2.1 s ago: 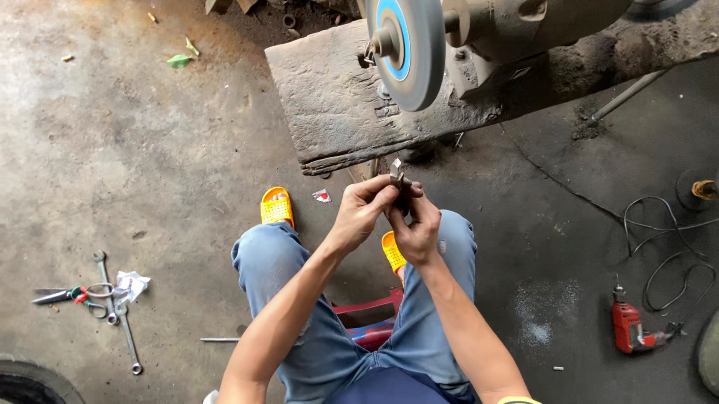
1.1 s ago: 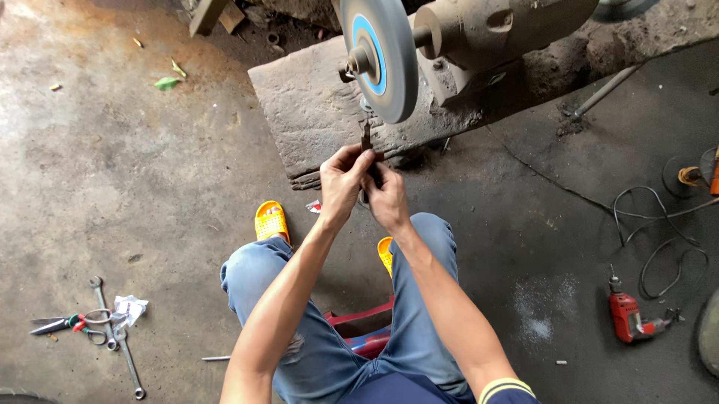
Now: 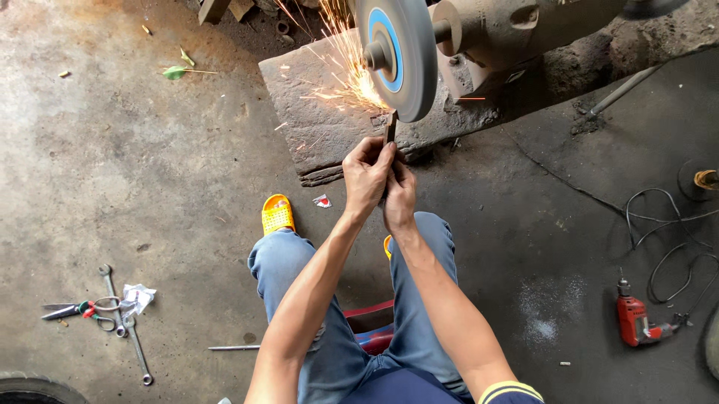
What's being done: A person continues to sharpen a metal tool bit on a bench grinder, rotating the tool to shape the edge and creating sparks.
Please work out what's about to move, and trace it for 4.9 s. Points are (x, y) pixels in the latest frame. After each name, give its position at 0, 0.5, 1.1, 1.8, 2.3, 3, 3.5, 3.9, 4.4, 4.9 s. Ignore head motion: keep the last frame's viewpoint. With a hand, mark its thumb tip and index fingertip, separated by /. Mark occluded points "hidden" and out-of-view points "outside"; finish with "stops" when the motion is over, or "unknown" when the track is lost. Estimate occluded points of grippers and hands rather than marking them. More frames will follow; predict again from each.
dark metal tool bit: (389, 141) (389, 142) (389, 141) (390, 141) (389, 142) (390, 141) (390, 140) (390, 141) (403, 282) (406, 292)
left hand: (394, 149)/(393, 145) (395, 149)/(396, 146) (398, 151)/(400, 148) (401, 153)/(405, 150) (403, 156)/(408, 153) (403, 159)/(411, 157) (406, 162)/(416, 160) (409, 165)/(420, 164) (394, 295)/(422, 290) (409, 310)/(423, 291)
right hand: (382, 162)/(372, 171) (385, 164)/(374, 168) (384, 162)/(375, 163) (385, 164)/(377, 167) (387, 162)/(378, 168) (387, 166)/(381, 159) (387, 165)/(378, 158) (387, 164)/(376, 157) (408, 309)/(419, 301) (405, 321)/(418, 303)

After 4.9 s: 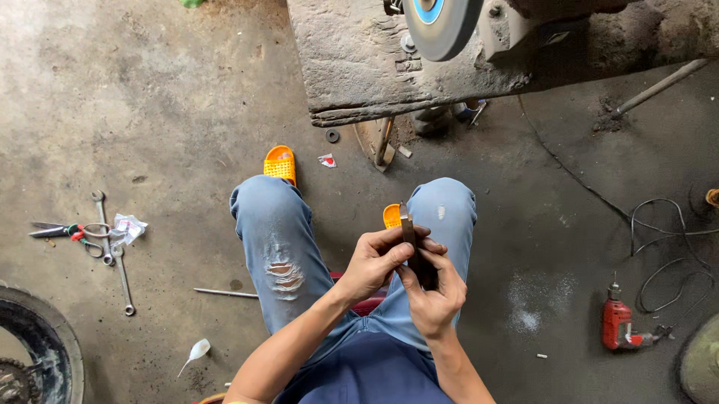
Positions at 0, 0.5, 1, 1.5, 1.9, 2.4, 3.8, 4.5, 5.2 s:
dark metal tool bit: (410, 239) (407, 223) (399, 86) (409, 76) (411, 75) (412, 76) (413, 76) (412, 74) (438, 193)
left hand: (411, 254)/(427, 240) (409, 223)/(416, 212) (399, 94)/(403, 85) (406, 87)/(413, 86) (407, 89)/(415, 88) (410, 91)/(417, 93) (415, 92)/(420, 97) (419, 92)/(424, 96) (444, 184)/(458, 189)
right hand: (404, 269)/(420, 254) (403, 241)/(397, 244) (388, 112)/(384, 120) (393, 104)/(385, 120) (402, 98)/(389, 109) (403, 92)/(391, 103) (406, 101)/(393, 106) (406, 98)/(393, 105) (436, 221)/(420, 230)

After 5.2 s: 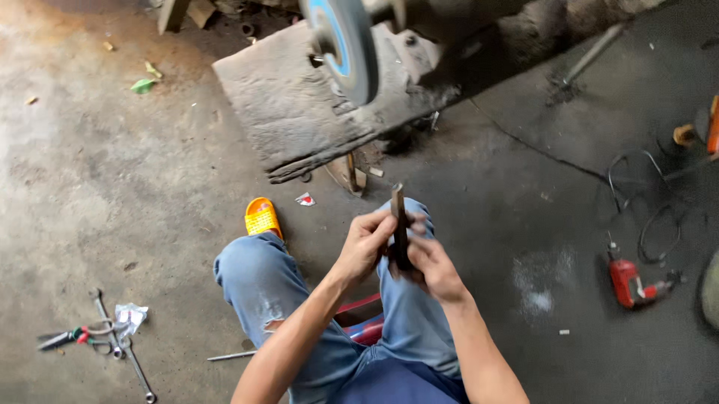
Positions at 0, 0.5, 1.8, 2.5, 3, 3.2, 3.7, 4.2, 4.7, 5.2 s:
dark metal tool bit: (400, 224) (511, 169) hidden (342, 328) (360, 329) (361, 329) (372, 327) (361, 326) (363, 327) (369, 331)
small metal piece: hidden hidden hidden hidden (493, 281) (418, 305) (394, 331) (386, 329) (396, 314) (397, 312)
left hand: (400, 218)/(415, 218) (396, 279)/(402, 277) (372, 294)/(379, 289) (358, 333)/(368, 328) (372, 342)/(382, 335) (377, 342)/(381, 338) (392, 345)/(392, 343) (381, 334)/(383, 343) (378, 341)/(384, 339) (382, 347)/(389, 348)
right hand: (406, 250)/(394, 261) (507, 187)/(502, 197) (537, 267)/(538, 277) (448, 324)/(437, 322) (502, 284)/(494, 285) (427, 310)/(420, 301) (395, 338)/(393, 333) (391, 335)/(389, 330) (400, 321)/(394, 309) (397, 321)/(395, 309)

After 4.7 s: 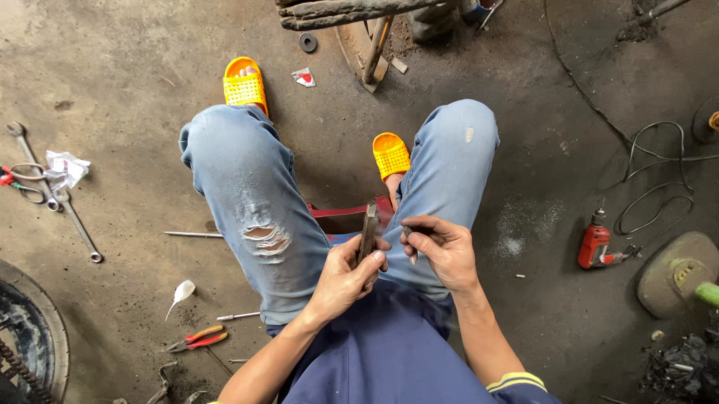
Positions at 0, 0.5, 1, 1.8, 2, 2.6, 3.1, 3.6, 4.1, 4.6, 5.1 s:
dark metal tool bit: (367, 239) (375, 245) (386, 281) (384, 293) stops
small metal piece: (407, 232) (415, 232) (418, 265) (416, 271) (414, 273) (413, 270) (411, 269) (413, 270) hidden hidden hidden
left hand: (383, 258)/(388, 256) (387, 265)/(393, 267) (397, 303)/(380, 320) (390, 315)/(389, 324) stops
right hand: (410, 241)/(406, 226) (414, 242)/(414, 228) (417, 276)/(418, 270) (416, 280)/(411, 268) (416, 277)/(411, 273) (416, 275)/(410, 271) (415, 272)/(408, 269) (416, 281)/(405, 254) (416, 281)/(403, 260) (416, 277)/(409, 270) (415, 276)/(407, 272)

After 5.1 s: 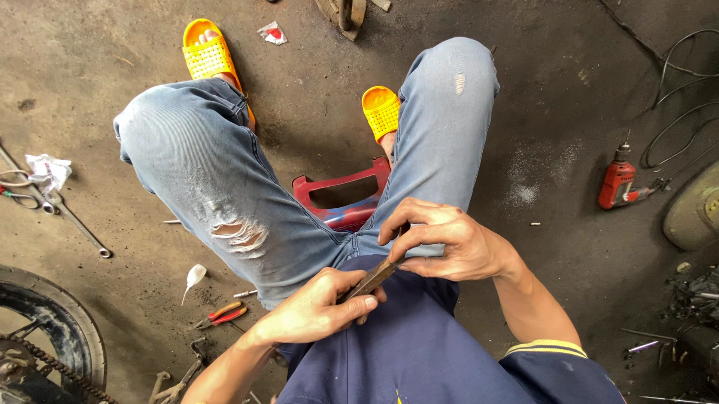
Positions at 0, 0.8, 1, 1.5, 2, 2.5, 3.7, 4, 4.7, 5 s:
dark metal tool bit: (372, 281) (366, 258) (365, 258) (368, 267) (369, 269) (373, 265) outside outside outside outside
small metal piece: hidden hidden hidden (374, 241) (391, 231) (408, 221) hidden hidden hidden hidden
left hand: (378, 306)/(382, 309) (380, 278)/(386, 275) (381, 276)/(387, 271) (387, 283)/(379, 292) (386, 289)/(382, 296) (387, 287)/(395, 280) outside outside outside outside
right hand: (398, 268)/(388, 264) (402, 236)/(391, 202) (392, 239)/(394, 215) (376, 253)/(386, 246) (372, 252)/(382, 233) (415, 226)/(418, 220) outside outside outside outside

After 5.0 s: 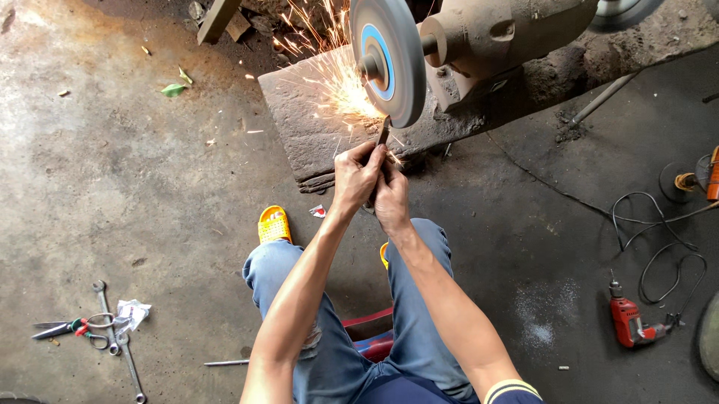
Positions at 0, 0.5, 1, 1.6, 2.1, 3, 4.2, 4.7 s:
dark metal tool bit: (380, 146) (380, 146) (383, 146) (381, 145) (382, 146) (381, 146) (408, 271) (409, 284)
left hand: (382, 153)/(386, 162) (383, 153)/(387, 162) (385, 152)/(388, 159) (385, 154)/(389, 160) (383, 154)/(388, 160) (383, 156)/(385, 165) (429, 281)/(431, 267) (416, 301)/(424, 284)
right hand: (378, 166)/(366, 170) (377, 167)/(365, 170) (380, 167)/(370, 172) (380, 167)/(368, 170) (379, 168)/(367, 167) (377, 169)/(366, 167) (406, 291)/(403, 302) (404, 295)/(403, 301)

